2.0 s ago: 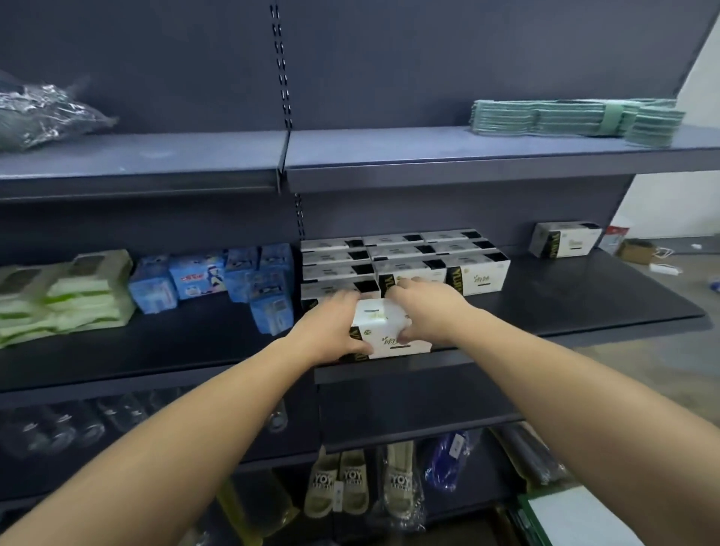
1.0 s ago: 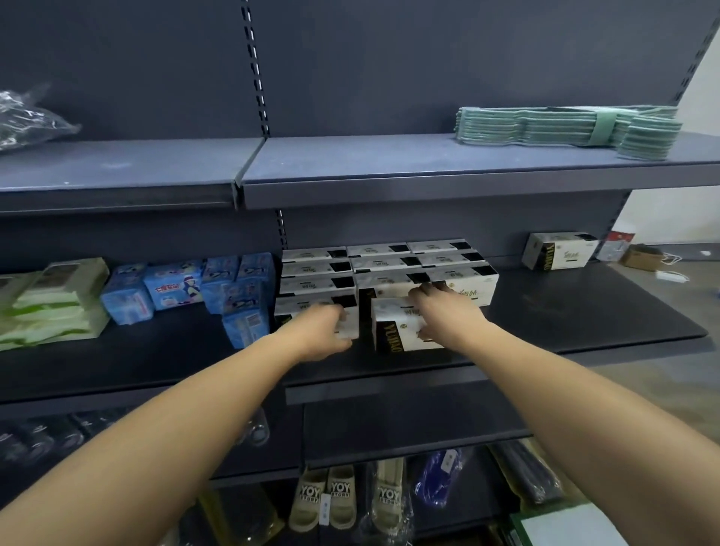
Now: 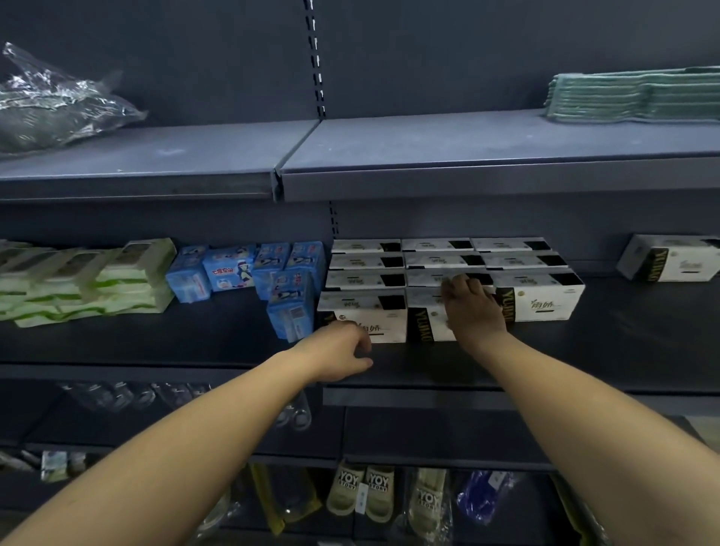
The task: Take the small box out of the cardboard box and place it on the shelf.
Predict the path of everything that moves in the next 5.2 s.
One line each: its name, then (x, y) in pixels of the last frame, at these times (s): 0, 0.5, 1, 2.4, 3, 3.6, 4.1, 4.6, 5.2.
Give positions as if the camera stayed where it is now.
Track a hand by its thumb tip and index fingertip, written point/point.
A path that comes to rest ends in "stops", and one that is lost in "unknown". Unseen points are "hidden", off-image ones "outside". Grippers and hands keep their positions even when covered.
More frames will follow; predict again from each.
small white and black box: hidden hidden outside outside outside outside outside outside (715, 510)
left hand: (372, 358)/(369, 347) (451, 348)/(449, 306) outside outside outside outside outside outside (671, 515)/(687, 467)
right hand: (454, 324)/(447, 281) (497, 353)/(489, 303) outside outside outside outside outside outside outside

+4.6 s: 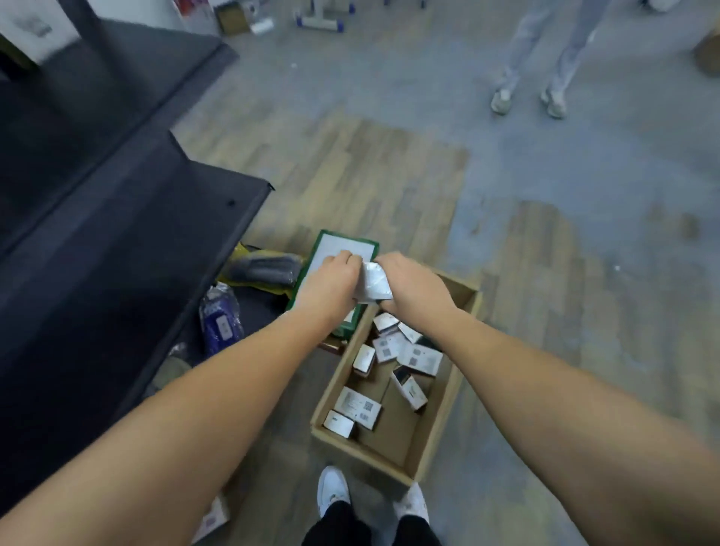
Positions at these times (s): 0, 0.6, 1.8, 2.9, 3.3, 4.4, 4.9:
small white and black box: (372, 281) outside outside outside outside outside outside
left hand: (349, 294)/(354, 268) outside outside outside outside outside outside
right hand: (382, 298)/(377, 264) (49, 265)/outside outside outside outside outside outside

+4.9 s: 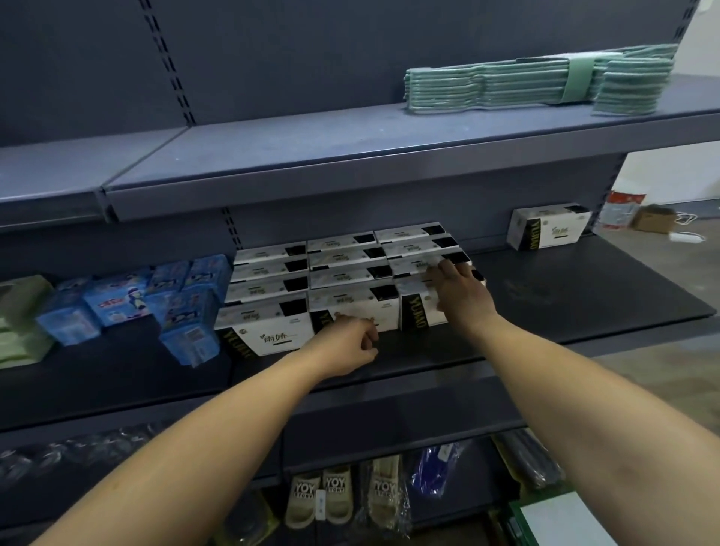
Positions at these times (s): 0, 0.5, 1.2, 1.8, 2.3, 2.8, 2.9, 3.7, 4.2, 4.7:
left hand: (377, 348)/(377, 336) (428, 357)/(427, 333) outside outside outside outside outside outside outside outside
right hand: (447, 305)/(432, 267) (482, 361)/(478, 320) outside outside outside outside outside outside outside outside

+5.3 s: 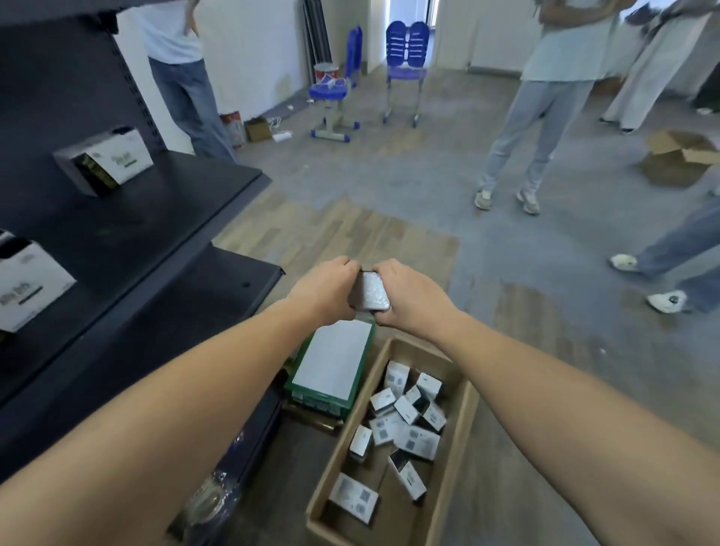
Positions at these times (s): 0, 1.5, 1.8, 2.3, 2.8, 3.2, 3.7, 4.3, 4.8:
small white and black box: (370, 292) outside outside outside outside outside outside outside outside
left hand: (351, 310)/(353, 280) outside outside outside outside outside outside outside outside
right hand: (377, 313)/(379, 285) outside outside outside outside outside outside outside outside

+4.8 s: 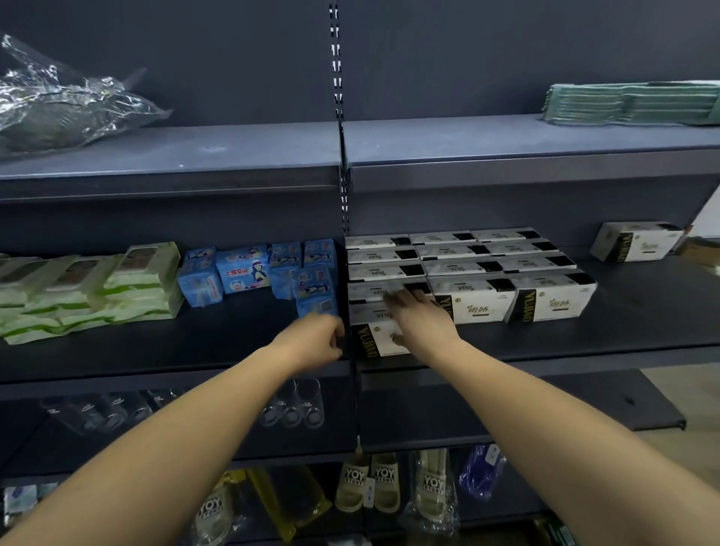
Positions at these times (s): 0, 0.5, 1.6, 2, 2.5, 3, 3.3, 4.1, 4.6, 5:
left hand: (339, 351)/(342, 335) (422, 358)/(427, 321) outside outside outside outside outside outside outside outside
right hand: (396, 336)/(386, 291) (472, 368)/(463, 316) outside outside outside outside outside outside outside outside

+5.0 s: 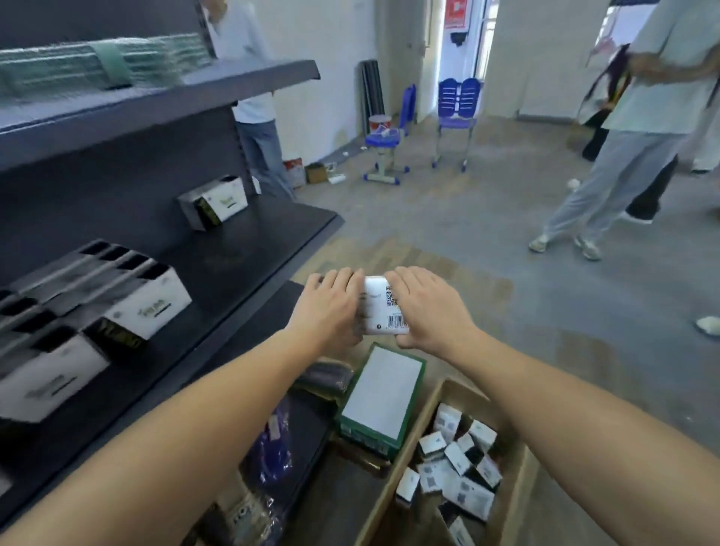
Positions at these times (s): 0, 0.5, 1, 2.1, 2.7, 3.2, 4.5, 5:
small white and black box: (379, 305) (117, 477) outside outside outside (22, 453) (23, 416) (23, 416)
left hand: (362, 336)/(360, 275) (124, 522)/(89, 458) outside outside outside outside outside (295, 420)/(272, 376)
right hand: (401, 343)/(395, 284) (207, 465)/(131, 406) outside (74, 500)/outside outside (67, 431)/(8, 401) (79, 403)/(25, 380) (308, 419)/(294, 372)

